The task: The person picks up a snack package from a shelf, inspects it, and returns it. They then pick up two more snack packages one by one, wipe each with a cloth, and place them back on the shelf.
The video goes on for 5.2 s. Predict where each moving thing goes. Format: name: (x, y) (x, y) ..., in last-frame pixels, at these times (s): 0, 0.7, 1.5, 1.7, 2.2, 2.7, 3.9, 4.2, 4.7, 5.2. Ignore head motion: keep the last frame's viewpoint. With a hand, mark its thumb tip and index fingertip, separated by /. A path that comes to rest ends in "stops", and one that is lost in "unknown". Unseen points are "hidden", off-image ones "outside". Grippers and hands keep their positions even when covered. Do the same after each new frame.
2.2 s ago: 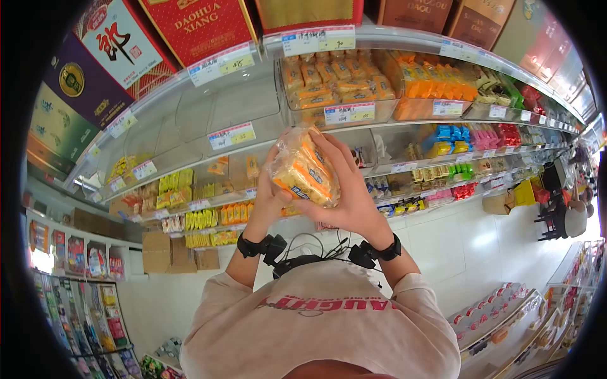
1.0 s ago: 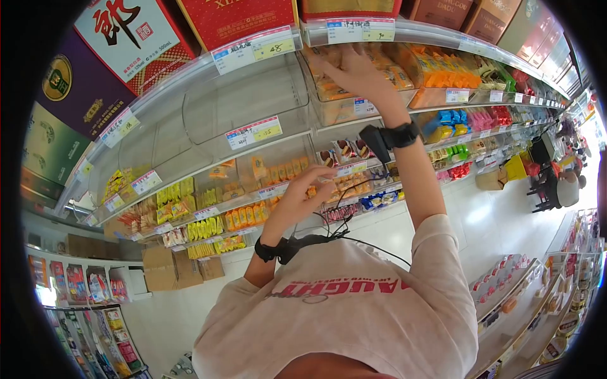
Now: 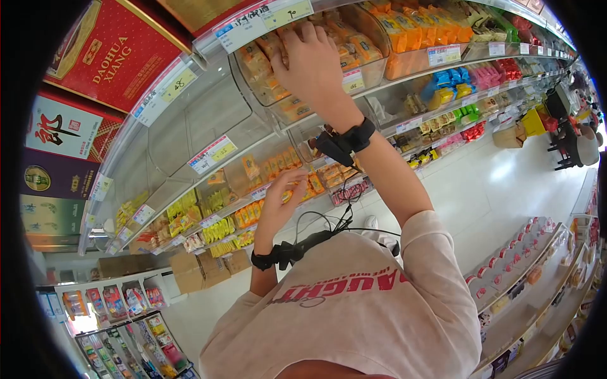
bunch of orange snack packs: hidden hidden hidden hidden hidden hidden (207, 212) (186, 227) (185, 239) (189, 222)
left hand: (303, 184)/(306, 173) (324, 185)/(327, 174) (292, 194)/(294, 187) (246, 192)/(253, 190) (211, 195)/(211, 191) (220, 178)/(218, 172) (196, 214)/(201, 204) (184, 230)/(181, 220) (186, 242)/(180, 235) (189, 228)/(186, 223)
right hand: (279, 52)/(289, 40) (276, 57)/(275, 45) (283, 51)/(290, 36) (283, 45)/(291, 23) (272, 86)/(271, 79) (247, 177)/(250, 165) (214, 216)/(207, 201) (205, 204)/(201, 192) (234, 203)/(231, 193) (197, 219)/(191, 208)

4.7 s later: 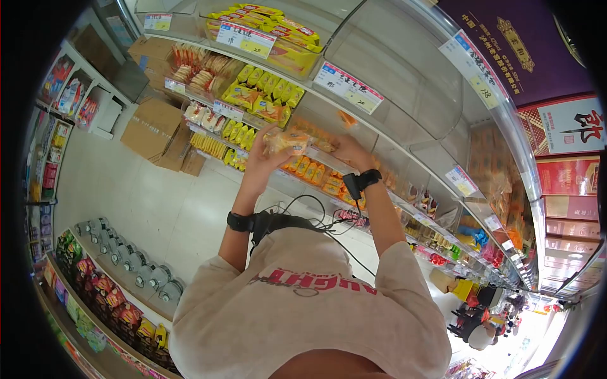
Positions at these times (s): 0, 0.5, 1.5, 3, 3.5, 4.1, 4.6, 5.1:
bunch of orange snack packs: (286, 143) (320, 140) (427, 215) (520, 218) (514, 197) (513, 203) stops
left hand: (289, 150)/(281, 130) (311, 143)/(304, 129) (406, 241)/(418, 193) (503, 215)/(517, 200) stops
right hand: (326, 155)/(327, 142) (342, 156)/(348, 139) (417, 243)/(443, 209) (509, 221)/(526, 222) (508, 193)/(520, 202) (511, 199)/(519, 195) (515, 205)/(522, 202) (514, 205)/(521, 200)

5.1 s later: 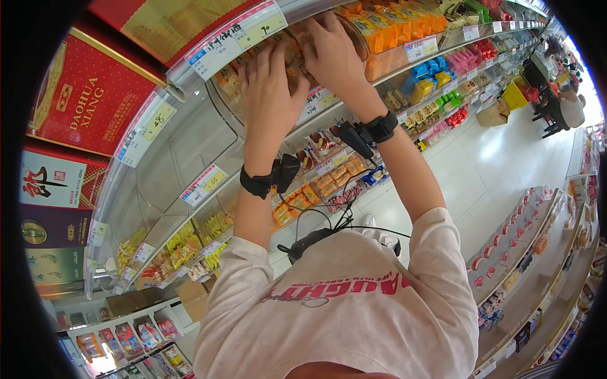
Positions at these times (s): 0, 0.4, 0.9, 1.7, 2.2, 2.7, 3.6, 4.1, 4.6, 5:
bunch of orange snack packs: (302, 45) (300, 42) (308, 36) (312, 33) (314, 32) (314, 30) hidden hidden hidden hidden
single orange snack pack: hidden hidden hidden hidden hidden hidden hidden hidden (213, 221) (226, 234)
left hand: (301, 74)/(285, 42) (299, 71)/(288, 41) (304, 73)/(294, 48) (309, 96)/(274, 70) (307, 97)/(276, 69) (317, 183)/(312, 159) (211, 196)/(208, 194) (218, 194)/(211, 192) (218, 225)/(212, 223) (227, 241)/(221, 227)
right hand: (307, 42)/(301, 26) (302, 41)/(302, 24) (307, 43)/(320, 35) (309, 42)/(323, 20) (313, 48)/(321, 29) (310, 46)/(319, 36) (372, 150)/(373, 154) (314, 194)/(317, 197) (321, 198)/(324, 200) (321, 211)/(320, 206)

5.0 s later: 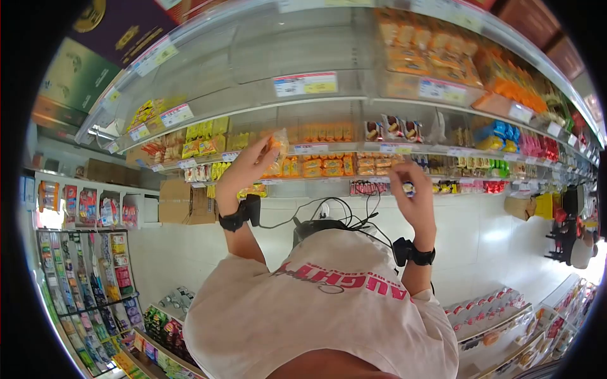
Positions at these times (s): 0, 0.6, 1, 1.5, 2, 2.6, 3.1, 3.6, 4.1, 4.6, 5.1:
single orange snack pack: (278, 146) (375, 207) (392, 189) (405, 189) (404, 173) (408, 153) (433, 60) stops
left hand: (276, 151)/(274, 138) (380, 195)/(376, 194) (395, 199)/(400, 181) (388, 191)/(399, 173) (385, 182)/(396, 160) (362, 170)/(366, 166) (365, 145)/(367, 140) (450, 83)/(454, 52) (445, 91)/(442, 49) stops
right hand: (391, 176)/(394, 170) (412, 220)/(416, 202) (412, 202)/(417, 198) (433, 192)/(432, 194) (405, 187)/(414, 171) (413, 162)/(421, 146) (452, 60)/(455, 51) (459, 74)/(464, 63) (455, 69)/(459, 60) (456, 66)/(460, 57) (536, 165)/(531, 159)

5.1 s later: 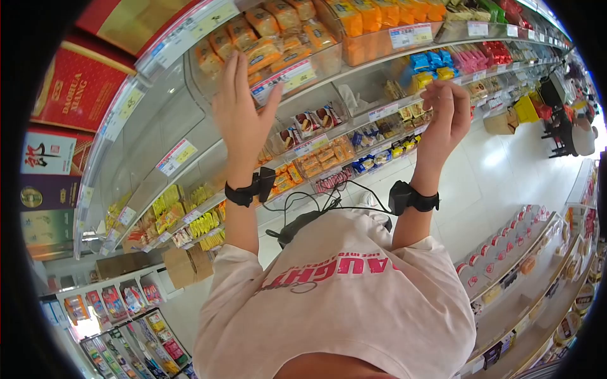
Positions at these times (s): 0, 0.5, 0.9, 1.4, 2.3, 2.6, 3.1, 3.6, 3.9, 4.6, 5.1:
grey cleaning cloth: (353, 99) (353, 99) (353, 99) (358, 101) (262, 204) (259, 190) (267, 196) (301, 204) (323, 211) (398, 236) (319, 285)
left hand: (280, 84)/(245, 55) (242, 119)/(222, 93) (214, 198)/(210, 188) (224, 201)/(220, 195) (268, 218)/(241, 184) (221, 232)/(208, 218) (244, 237)/(242, 227) (258, 227)/(255, 218) (274, 230)/(268, 219) (340, 267)/(329, 254) (320, 297)/(309, 274)
right hand: (447, 88)/(437, 84) (372, 101)/(371, 103) (342, 94)/(349, 99) (366, 93)/(370, 89) (272, 211)/(244, 174) (259, 184)/(246, 179) (260, 201)/(261, 186) (291, 202)/(295, 180) (314, 209)/(316, 183) (397, 231)/(396, 219) (325, 291)/(321, 273)

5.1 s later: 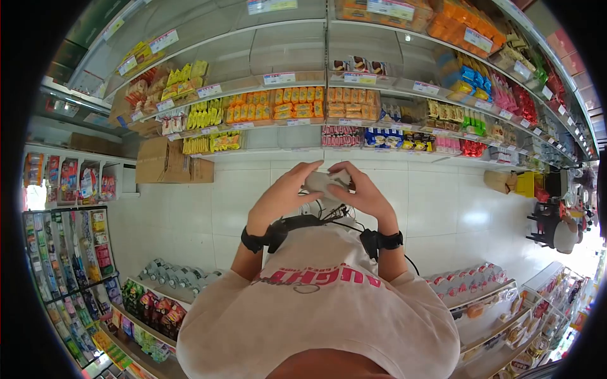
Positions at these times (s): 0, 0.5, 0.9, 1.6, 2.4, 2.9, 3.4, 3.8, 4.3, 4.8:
grey cleaning cloth: (325, 182) (296, 197) (334, 202) (385, 213) (354, 201) (339, 195) (348, 202) (347, 195) (346, 189) (364, 202)
left hand: (322, 195)/(323, 164) (275, 196)/(284, 180) (313, 201)/(309, 195) (382, 193)/(385, 176) (317, 186)/(317, 178) (318, 168)/(330, 183) (326, 178)/(330, 193) (332, 176)/(343, 185) (336, 180)/(340, 188) (349, 203)/(352, 196)
right hand: (330, 190)/(332, 172) (311, 196)/(313, 195) (356, 199)/(351, 188) (389, 230)/(395, 208) (395, 184)/(396, 183) (370, 188)/(375, 180) (397, 182)/(400, 173) (335, 204)/(336, 193) (339, 212)/(338, 197) (357, 207)/(364, 196)

